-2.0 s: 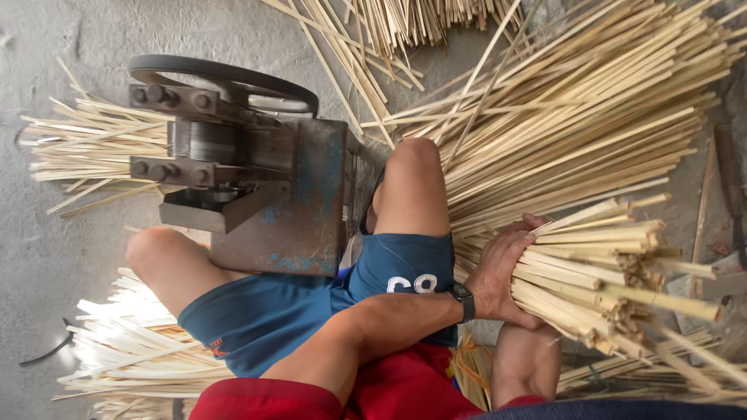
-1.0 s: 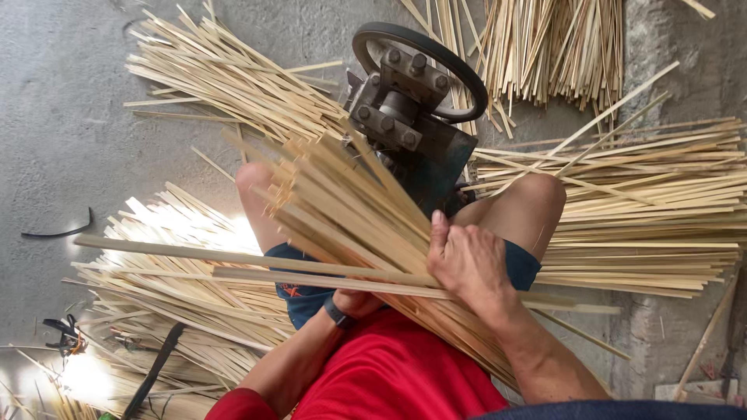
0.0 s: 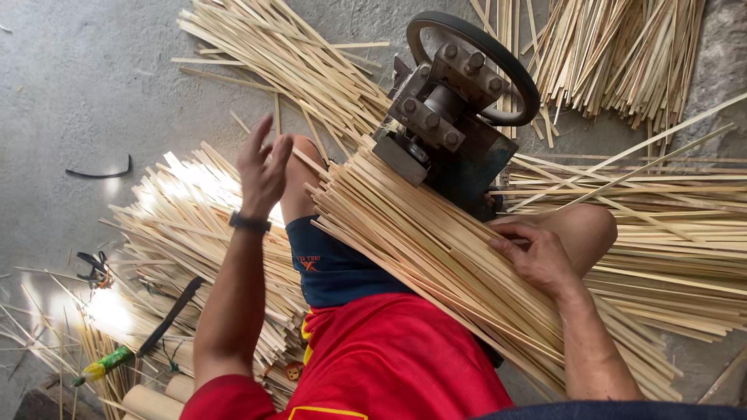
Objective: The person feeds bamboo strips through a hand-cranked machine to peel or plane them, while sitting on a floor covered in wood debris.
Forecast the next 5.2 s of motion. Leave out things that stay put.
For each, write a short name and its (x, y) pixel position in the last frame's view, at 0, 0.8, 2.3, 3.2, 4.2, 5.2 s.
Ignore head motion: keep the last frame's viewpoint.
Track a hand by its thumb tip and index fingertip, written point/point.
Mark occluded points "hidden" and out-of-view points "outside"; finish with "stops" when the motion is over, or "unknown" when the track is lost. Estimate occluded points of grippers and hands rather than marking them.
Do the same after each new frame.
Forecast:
large bundle of bamboo strips: (467, 266) (517, 263) stops
small bunch of bamboo strips: hidden hidden (319, 24) (294, 29) (329, 47) (333, 50)
left hand: (288, 139)/(270, 117) (342, 128)/(348, 117) (350, 48)/(353, 55) (300, 24)/(322, 25) (341, 33)/(356, 45) (342, 33)/(348, 51)
right hand: (486, 241)/(487, 226) (580, 236)/(583, 236) (559, 226)/(563, 213) (588, 232)/(587, 219) (517, 245)/(522, 239) (509, 281)/(517, 276)

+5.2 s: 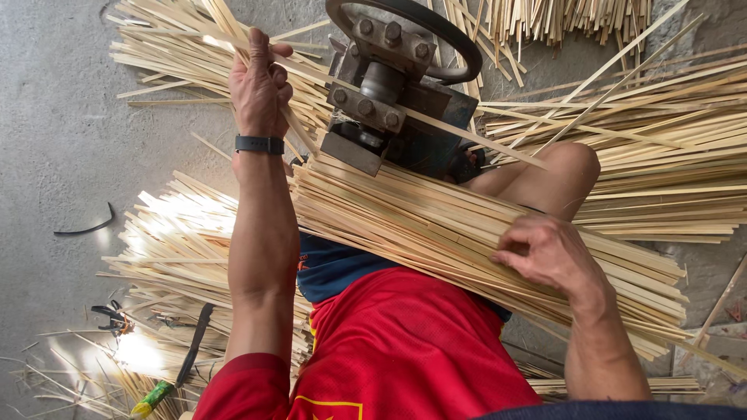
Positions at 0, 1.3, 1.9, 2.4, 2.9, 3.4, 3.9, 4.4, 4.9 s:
small bunch of bamboo strips: (247, 52) (253, 44) (246, 41) (244, 41) (246, 32) (208, 40) (247, 31) (215, 32) (215, 50)
thin bamboo strip: hidden (499, 151) (239, 31) hidden hidden hidden hidden hidden hidden
thin bamboo strip: hidden hidden (580, 207) (529, 173) (193, 14) hidden hidden hidden hidden
thin bamboo strip: hidden hidden hidden hidden hidden (592, 194) (413, 116) (152, 14) hidden
left hand: (250, 33)/(265, 49) (250, 32)/(274, 38) (250, 30)/(273, 33) (255, 36)/(274, 49) (260, 32)/(281, 41) (214, 37)/(244, 45) (265, 33)/(283, 47) (223, 29)/(244, 34) (231, 48)/(250, 51)
right hand: (490, 252)/(497, 245) (456, 169)/(455, 163) (519, 193)/(519, 194) (477, 159)/(481, 154) (473, 187)/(474, 186) (554, 178)/(559, 178) (471, 197)/(476, 186) (505, 202)/(506, 199) (592, 195)/(595, 194)

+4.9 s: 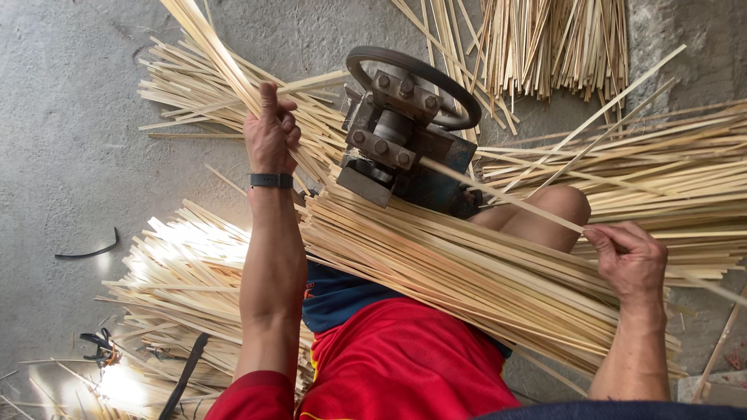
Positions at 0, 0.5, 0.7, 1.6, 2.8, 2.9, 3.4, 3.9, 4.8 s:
small bunch of bamboo strips: (245, 91) (275, 82) (271, 77) (248, 87) (236, 73) (236, 80) (282, 79) (254, 78) (273, 82)
thin bamboo strip: (584, 231) (434, 159) (319, 101) hidden hidden hidden hidden hidden hidden
thin bamboo strip: hidden hidden hidden hidden (595, 238) (584, 234) (418, 157) (195, 58) hidden
thin bamboo strip: hidden hidden hidden hidden hidden hidden hidden (578, 249) (456, 172)
left hand: (260, 89)/(274, 92) (294, 85)/(306, 95) (290, 80)/(301, 90) (267, 82)/(276, 89) (255, 78)/(274, 82) (257, 81)/(275, 87) (304, 85)/(309, 88) (270, 78)/(281, 85) (300, 86)/(300, 83)
right hand: (578, 230)/(582, 229) (477, 225)/(479, 217) (475, 230)/(478, 227) (528, 219)/(534, 204) (551, 215)/(555, 219) (537, 206)/(540, 209) (471, 221)/(475, 208) (550, 245)/(548, 245) (486, 217)/(492, 207)

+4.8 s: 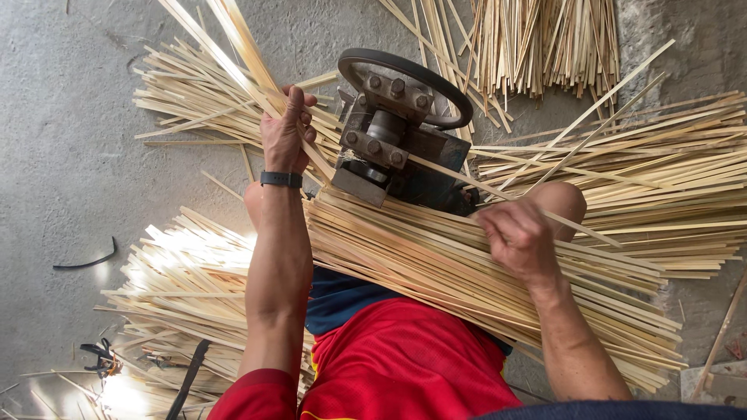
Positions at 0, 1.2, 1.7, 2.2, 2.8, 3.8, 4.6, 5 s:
small bunch of bamboo strips: (266, 87) (242, 94) (263, 86) (221, 81) (247, 86) (153, 139) (105, 237) (139, 326)
thin bamboo strip: hidden (572, 233) (298, 107) hidden hidden hidden hidden hidden
thin bamboo strip: hidden hidden hidden (585, 232) (475, 192) (96, 153) (207, 146) hidden
left hand: (293, 91)/(293, 88) (266, 94)/(273, 99) (283, 86)/(298, 101) (237, 85)/(255, 88) (299, 100)/(279, 103) (194, 149)/(193, 150) (172, 260)/(140, 245) (196, 324)/(187, 332)
right hand: (479, 217)/(486, 207) (549, 225)/(552, 220) (477, 230)/(480, 228) (547, 222)/(553, 213) (486, 212)/(497, 194) (278, 208)/(271, 168) (288, 199)/(295, 202) (268, 233)/(286, 233)

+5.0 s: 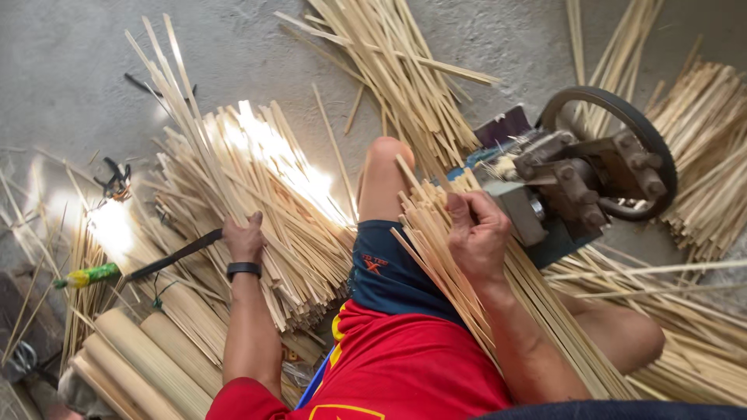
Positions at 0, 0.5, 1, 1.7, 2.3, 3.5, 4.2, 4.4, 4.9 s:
small bunch of bamboo strips: (216, 181) (248, 215) (262, 209) hidden hidden hidden hidden hidden hidden
small bunch of bamboo strips: hidden hidden hidden hidden hidden (490, 65) (490, 53) (468, 54) (510, 81)
thin bamboo strip: hidden hidden hidden hidden hidden (663, 361) (499, 58) hidden hidden
thin bamboo strip: hidden hidden hidden hidden hidden hidden (648, 376) (662, 373) (562, 190)
left hand: (260, 213)/(248, 214) (282, 242)/(250, 244) (302, 234)/(268, 232) (397, 135)/(378, 114) (510, 114)/(506, 102) (509, 84)/(507, 87) (503, 57)/(512, 65) (475, 52)/(489, 59) (526, 86)/(521, 99)
right hand: (448, 196)/(453, 205) (441, 148)/(458, 121) (615, 290)/(619, 291) (594, 328)/(594, 324) (642, 333)/(639, 335) (623, 313)/(627, 308) (639, 363)/(639, 371) (656, 358)/(654, 365) (574, 317)/(582, 309)

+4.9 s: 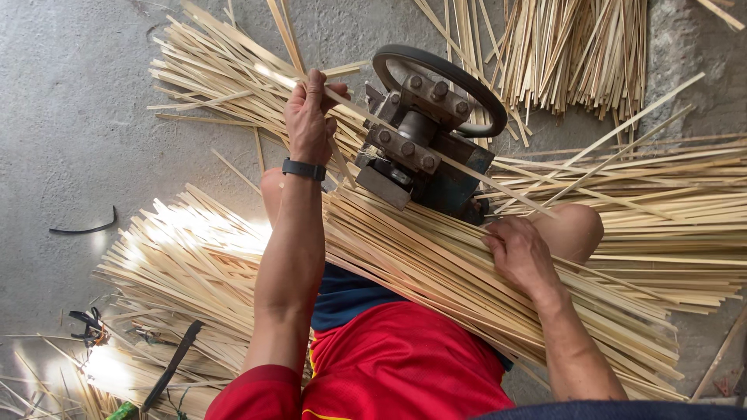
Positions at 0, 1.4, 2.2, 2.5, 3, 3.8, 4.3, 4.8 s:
small bunch of bamboo strips: (301, 76) (295, 71) (260, 73) (301, 80) (286, 70) (303, 81) (271, 65) (282, 79)
thin bamboo strip: hidden hidden (554, 235) (430, 160) (269, 63) hidden hidden hidden
thin bamboo strip: hidden hidden hidden hidden (544, 254) (457, 176) hidden hidden
thin bamboo strip: hidden hidden hidden hidden hidden hidden (600, 246) (467, 180)
left hand: (314, 74)/(325, 84) (311, 76)/(325, 84) (267, 76)/(288, 80) (317, 80)/(334, 94) (296, 67)/(312, 75) (323, 82)/(336, 96) (282, 62)/(298, 67) (297, 77)/(306, 86)
right hand: (488, 239)/(491, 229) (486, 235)/(487, 224) (515, 220)/(512, 212) (479, 240)/(481, 228) (532, 256)/(532, 250) (489, 242)/(491, 228) (561, 231)/(567, 223) (483, 228)/(487, 213)

